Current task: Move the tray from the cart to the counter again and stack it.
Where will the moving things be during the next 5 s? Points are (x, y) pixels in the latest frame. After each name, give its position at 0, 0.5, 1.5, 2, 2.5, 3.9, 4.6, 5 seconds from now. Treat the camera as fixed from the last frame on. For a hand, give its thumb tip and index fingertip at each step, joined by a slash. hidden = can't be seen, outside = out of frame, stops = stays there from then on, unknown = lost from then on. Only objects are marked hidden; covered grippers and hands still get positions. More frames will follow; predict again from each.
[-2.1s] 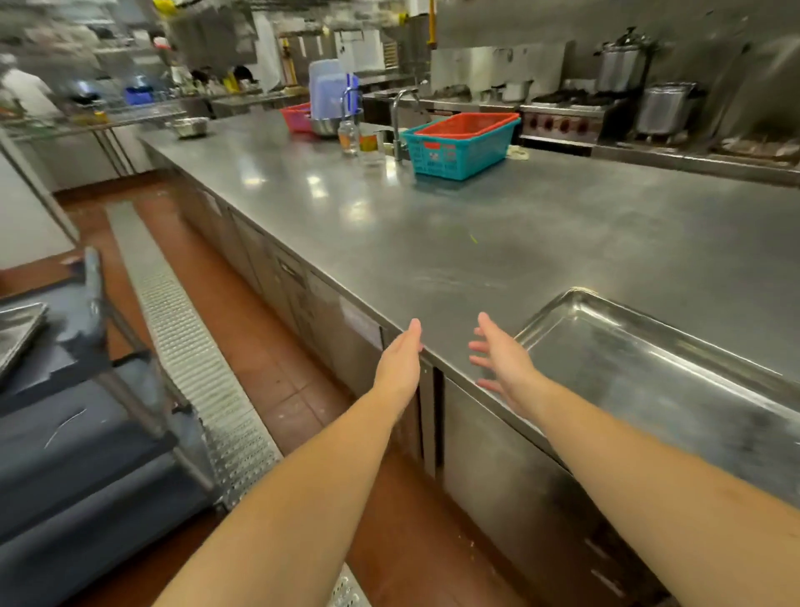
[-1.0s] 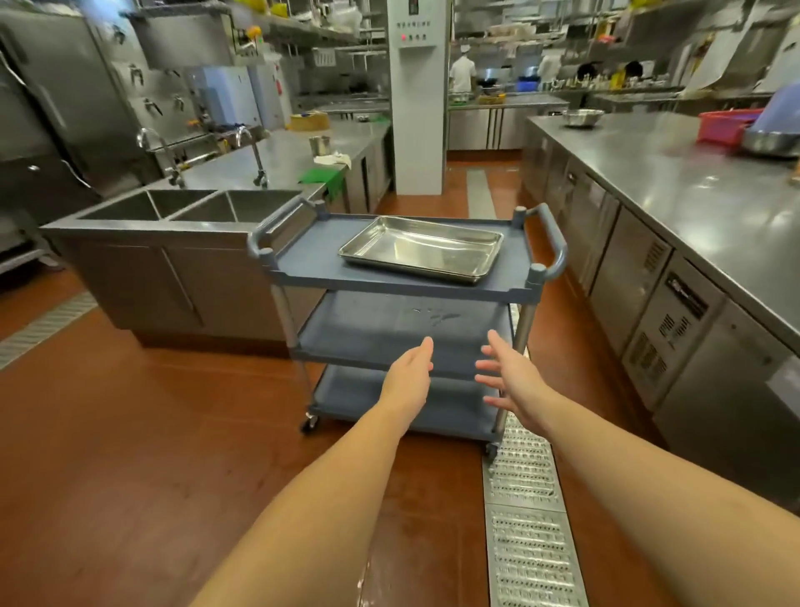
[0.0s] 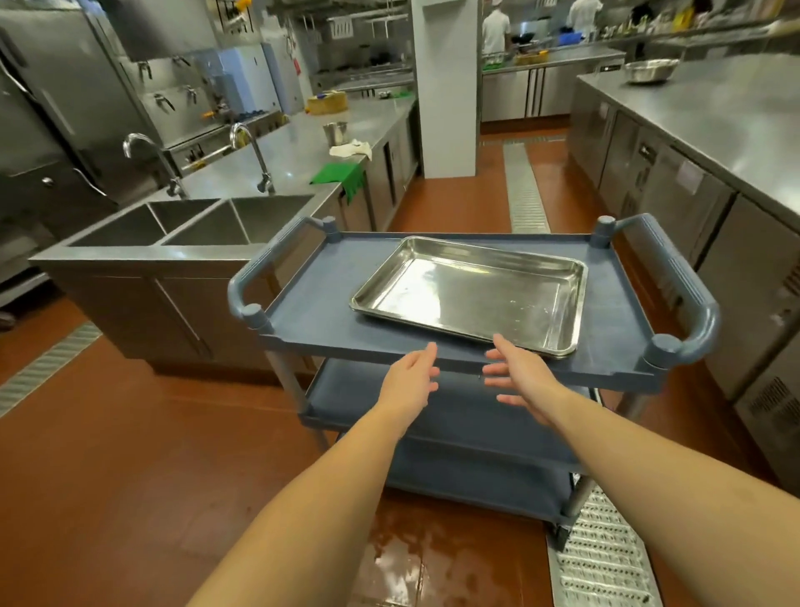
stainless steel tray: (472, 294) (472, 294) (467, 291) (476, 285) (481, 286) (499, 266) outside hidden
left hand: (432, 342)/(438, 348) (374, 300)/(380, 304) (428, 319)/(429, 324) (443, 307)/(441, 311) (374, 291)/(373, 292) (393, 296)/(395, 293) (544, 528)/(564, 530) outside
right hand: (493, 336)/(480, 356) (401, 303)/(400, 311) (445, 325)/(449, 327) (460, 311)/(458, 314) (477, 310)/(469, 311) (444, 313)/(467, 323) outside outside

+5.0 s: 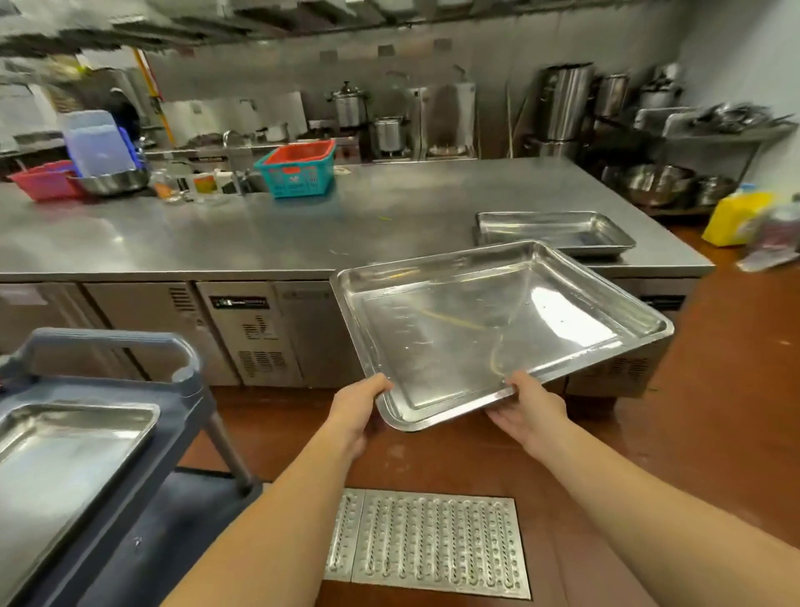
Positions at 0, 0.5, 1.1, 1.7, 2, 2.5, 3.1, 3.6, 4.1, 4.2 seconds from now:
stainless steel tray: (490, 325) (499, 279) (540, 239) (546, 225) (543, 223) (564, 214) (561, 213) (548, 219) stops
left hand: (397, 384)/(400, 386) (418, 317)/(417, 321) (482, 266)/(480, 267) (504, 247)/(504, 251) (502, 243)/(500, 245) (515, 238)/(513, 245) (504, 236)/(501, 240) (496, 240)/(489, 249) (513, 252)/(521, 251) (514, 250)/(521, 250)
right hand: (499, 383)/(500, 385) (504, 326)/(507, 332) (549, 271)/(549, 273) (563, 242)/(563, 247) (560, 243)/(557, 248) (574, 234)/(569, 242) (559, 238)/(551, 247) (545, 242)/(542, 255) (573, 247)/(572, 240) (573, 250)/(571, 243)

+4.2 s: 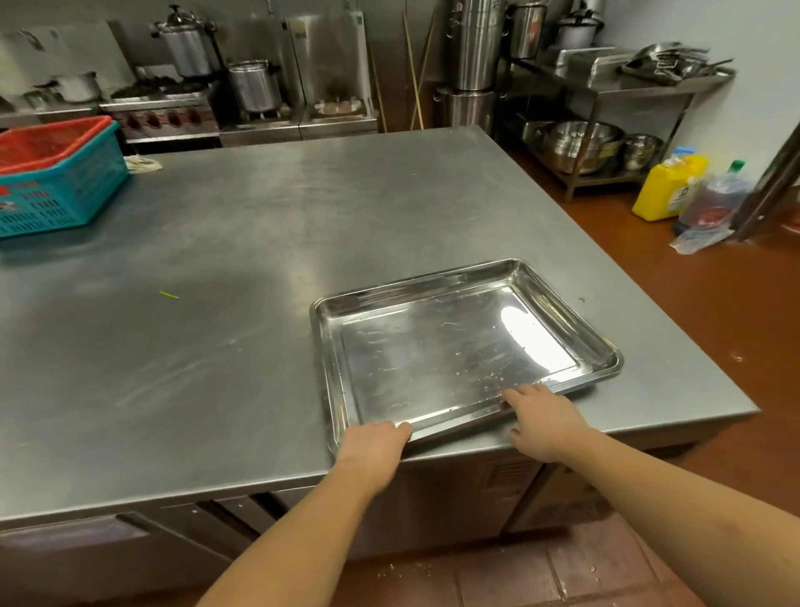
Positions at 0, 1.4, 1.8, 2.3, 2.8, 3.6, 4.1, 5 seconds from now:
stainless steel tray: (455, 350) (451, 335) (451, 333) (453, 336) (456, 342) (455, 347) (462, 344) (462, 344)
left hand: (379, 441)/(398, 430) (422, 404)/(418, 400) (417, 399)/(412, 400) (407, 403)/(419, 399) (405, 413)/(420, 406) (403, 419)/(419, 413) (423, 406)/(422, 387) (363, 332)/(372, 331)
right hand: (507, 427)/(502, 394) (515, 390)/(507, 388) (509, 387)/(503, 387) (516, 389)/(513, 393) (521, 396)/(517, 399) (524, 404)/(519, 408) (504, 401)/(501, 362) (390, 321)/(396, 322)

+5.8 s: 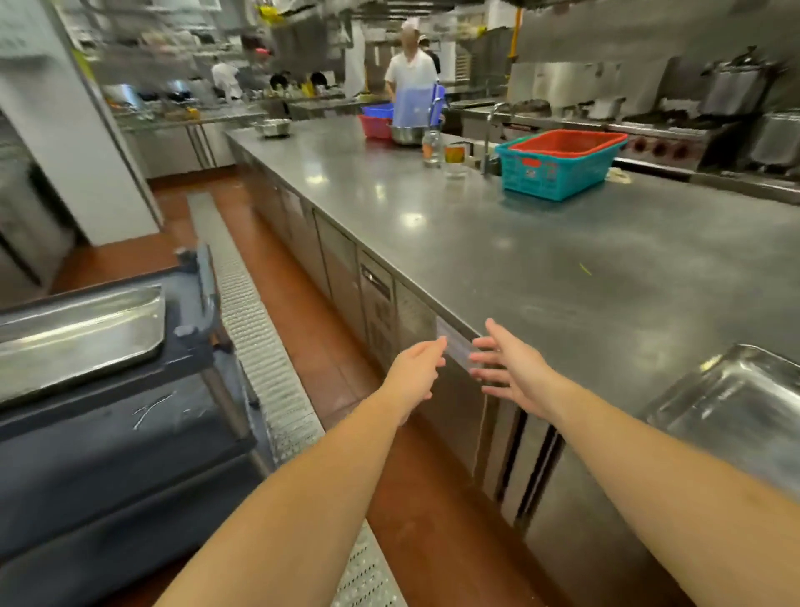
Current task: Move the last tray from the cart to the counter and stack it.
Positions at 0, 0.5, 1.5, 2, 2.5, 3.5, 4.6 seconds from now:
stainless steel tray: (69, 344) (69, 344) (69, 344) (69, 344) (69, 344) (76, 367) (27, 402)
left hand: (446, 337)/(451, 345) (122, 384)/(138, 390) outside outside outside outside outside
right hand: (486, 322)/(469, 345) (147, 366)/(151, 394) (13, 376)/(16, 385) outside outside outside outside

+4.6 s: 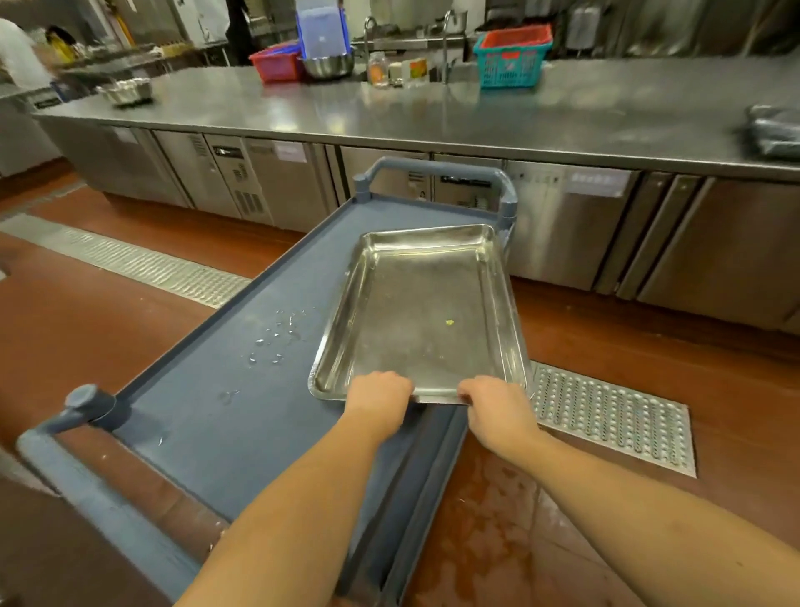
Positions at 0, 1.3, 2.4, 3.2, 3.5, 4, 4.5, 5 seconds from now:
stainless steel tray: (425, 310) (434, 304) (710, 314) outside outside outside outside outside
left hand: (386, 394)/(397, 391) (401, 351)/(411, 374) (712, 372)/(704, 378) outside/(788, 243) (795, 214)/(778, 224) outside outside outside
right hand: (483, 403)/(466, 404) (473, 380)/(471, 373) (782, 415)/(765, 412) outside outside outside outside outside

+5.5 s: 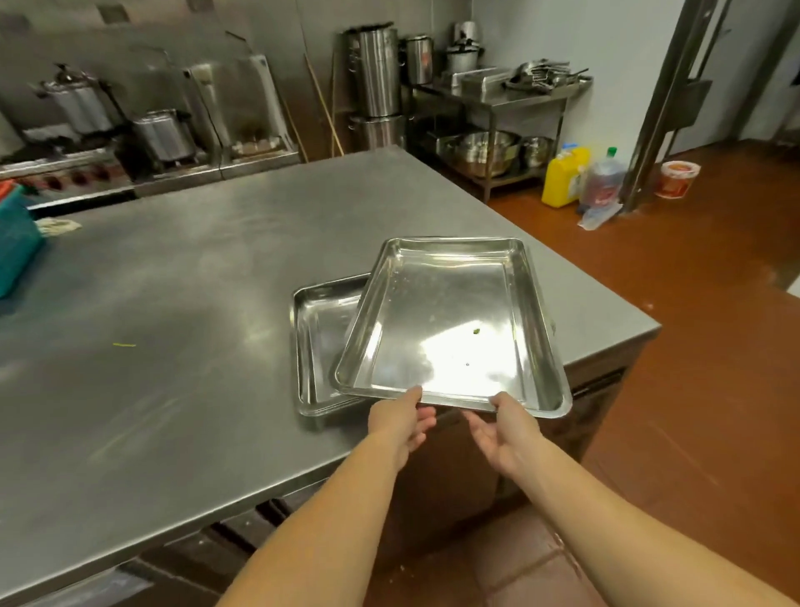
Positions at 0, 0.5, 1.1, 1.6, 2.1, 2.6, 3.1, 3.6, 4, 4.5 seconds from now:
stainless steel tray: (452, 320) (412, 315) (388, 314) (382, 330) (389, 324) (405, 319) (408, 319) (427, 317) (437, 317) (420, 299)
left hand: (417, 388)/(422, 400) (367, 380)/(359, 373) (323, 358)/(299, 345) (321, 373)/(334, 363) (348, 408)/(343, 396) (346, 404)/(342, 398) (357, 388)/(352, 390) (381, 396)/(376, 400) (415, 399)/(414, 396) (353, 373)/(364, 370)
right hand: (484, 400)/(484, 399) (374, 402)/(360, 426) (405, 417)/(407, 412) (301, 438)/(313, 426) (433, 390)/(429, 354) (436, 390)/(434, 355) (466, 375)/(470, 341) (484, 366)/(480, 329) (501, 344)/(500, 338) (460, 345)/(468, 335)

